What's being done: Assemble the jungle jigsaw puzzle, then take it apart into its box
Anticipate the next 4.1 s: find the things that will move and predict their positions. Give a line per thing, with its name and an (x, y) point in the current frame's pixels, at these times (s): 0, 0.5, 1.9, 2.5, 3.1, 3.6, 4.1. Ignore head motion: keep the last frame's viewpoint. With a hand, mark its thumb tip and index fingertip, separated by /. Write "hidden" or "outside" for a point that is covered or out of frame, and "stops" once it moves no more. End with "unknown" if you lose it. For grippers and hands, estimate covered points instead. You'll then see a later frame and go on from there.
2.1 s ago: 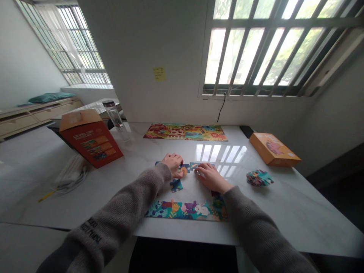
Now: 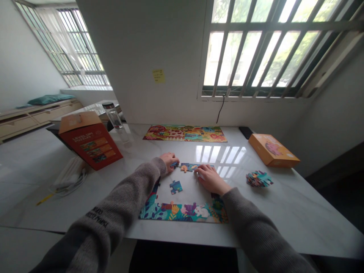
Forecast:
left hand: (172, 167)/(178, 163) (173, 170)/(179, 166) (176, 171)/(182, 167) (183, 170)/(185, 168) (185, 169)/(187, 169) stops
right hand: (200, 177)/(195, 172) (200, 177)/(195, 172) (192, 179)/(184, 174) (195, 177)/(189, 171) stops

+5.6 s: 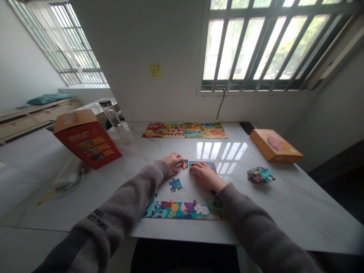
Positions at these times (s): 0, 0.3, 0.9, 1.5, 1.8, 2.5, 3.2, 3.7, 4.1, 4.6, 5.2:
dark blue puzzle piece: hidden hidden hidden hidden hidden hidden hidden hidden (170, 164) (165, 163) (162, 164)
left hand: (179, 167)/(183, 165) (180, 169)/(186, 165) (183, 168)/(187, 168) (186, 173)/(190, 167) (184, 171)/(189, 167) (181, 168)/(185, 165) (181, 168)/(183, 168) (174, 168)/(178, 166) (155, 161)/(159, 161) (154, 168)/(160, 167) (155, 170)/(163, 166)
right hand: (196, 174)/(190, 170) (196, 174)/(189, 170) (196, 174)/(189, 170) (196, 174)/(190, 171) (196, 174)/(190, 171) (196, 174)/(190, 171) (196, 174)/(190, 171) (196, 175)/(190, 171) (190, 170)/(185, 166) (169, 168)/(166, 160) (167, 168)/(163, 166)

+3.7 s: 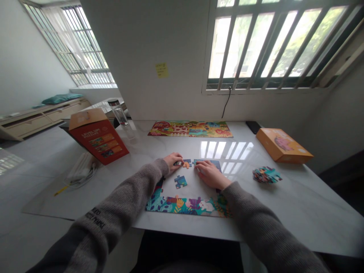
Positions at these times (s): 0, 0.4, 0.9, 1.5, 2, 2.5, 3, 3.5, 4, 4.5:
blue puzzle piece with orange figure: (187, 164) (187, 164) hidden hidden (186, 163) (178, 164) stops
teal-blue puzzle piece: (181, 181) (181, 181) (181, 181) (181, 181) (181, 181) (181, 181) (181, 181) (181, 182) (183, 176) (185, 168)
left hand: (179, 165)/(183, 164) (161, 159)/(164, 158) (160, 165)/(165, 165) (160, 168)/(168, 164) (161, 169)/(168, 165) (161, 168)/(168, 165) (160, 169)/(168, 165) (160, 168)/(168, 165) (177, 169)/(178, 169) (181, 168)/(177, 172)
right hand: (201, 173)/(194, 169) (194, 168)/(189, 164) (174, 165)/(171, 158) (172, 166)/(169, 163) (189, 167)/(185, 159) (182, 167)/(177, 163) (180, 166)/(177, 164) (185, 188)/(181, 179) (185, 174)/(183, 172) (186, 172)/(184, 166)

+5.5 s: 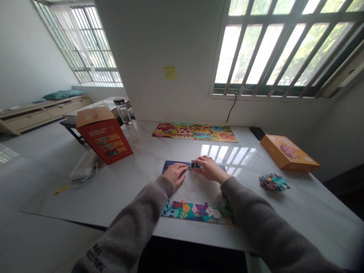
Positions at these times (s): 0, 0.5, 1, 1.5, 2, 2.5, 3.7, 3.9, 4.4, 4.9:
left hand: (184, 176)/(189, 169) (188, 176)/(191, 167) (189, 173)/(193, 170) (191, 178)/(196, 171) (191, 178)/(196, 169) (188, 173)/(193, 168) (187, 170)/(190, 168) (188, 170)/(190, 168) (188, 167)/(189, 168) (183, 164)/(186, 161)
right hand: (196, 169)/(193, 164) (197, 170)/(192, 166) (204, 170)/(200, 166) (203, 170)/(199, 167) (203, 170)/(198, 167) (203, 172)/(196, 168) (201, 171)/(194, 169) (201, 171)/(194, 169) (197, 170)/(195, 168) (206, 168)/(201, 162)

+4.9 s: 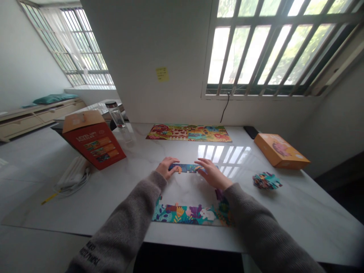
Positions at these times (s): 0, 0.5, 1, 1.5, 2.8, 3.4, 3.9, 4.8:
thick stack of puzzle pieces: (267, 180) (267, 180) (267, 180) (267, 180) (258, 176) (205, 174) (188, 170) (184, 168)
left hand: (176, 166)/(179, 163) (160, 166)/(162, 162) (160, 172)/(162, 165) (162, 175)/(163, 168) (164, 173)/(168, 172) (190, 177)/(189, 164) (190, 172)/(188, 162) (184, 169)/(182, 159)
right hand: (200, 169)/(194, 163) (219, 169)/(212, 166) (215, 177)/(213, 167) (215, 179)/(212, 169) (253, 177)/(257, 165) (204, 179)/(199, 160) (204, 182)/(202, 161) (251, 179)/(257, 177)

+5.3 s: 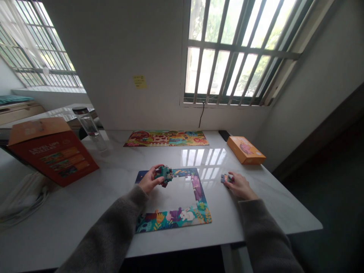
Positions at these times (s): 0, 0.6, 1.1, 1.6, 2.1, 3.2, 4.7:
small bunch of blue-pink puzzle pieces: (226, 178) (226, 182) (226, 179) (189, 165) (182, 158) (182, 161) (182, 161)
left hand: (165, 176)/(163, 166) (165, 178)/(164, 167) (166, 178)/(164, 167) (165, 174)/(160, 168) (164, 173)/(159, 166) (169, 176)/(166, 168) (164, 171)/(161, 174)
right hand: (226, 182)/(229, 174) (226, 186)/(227, 177) (223, 183)/(223, 174) (188, 166)/(188, 160) (183, 157)/(184, 154) (173, 172)/(174, 166) (208, 158)/(213, 152)

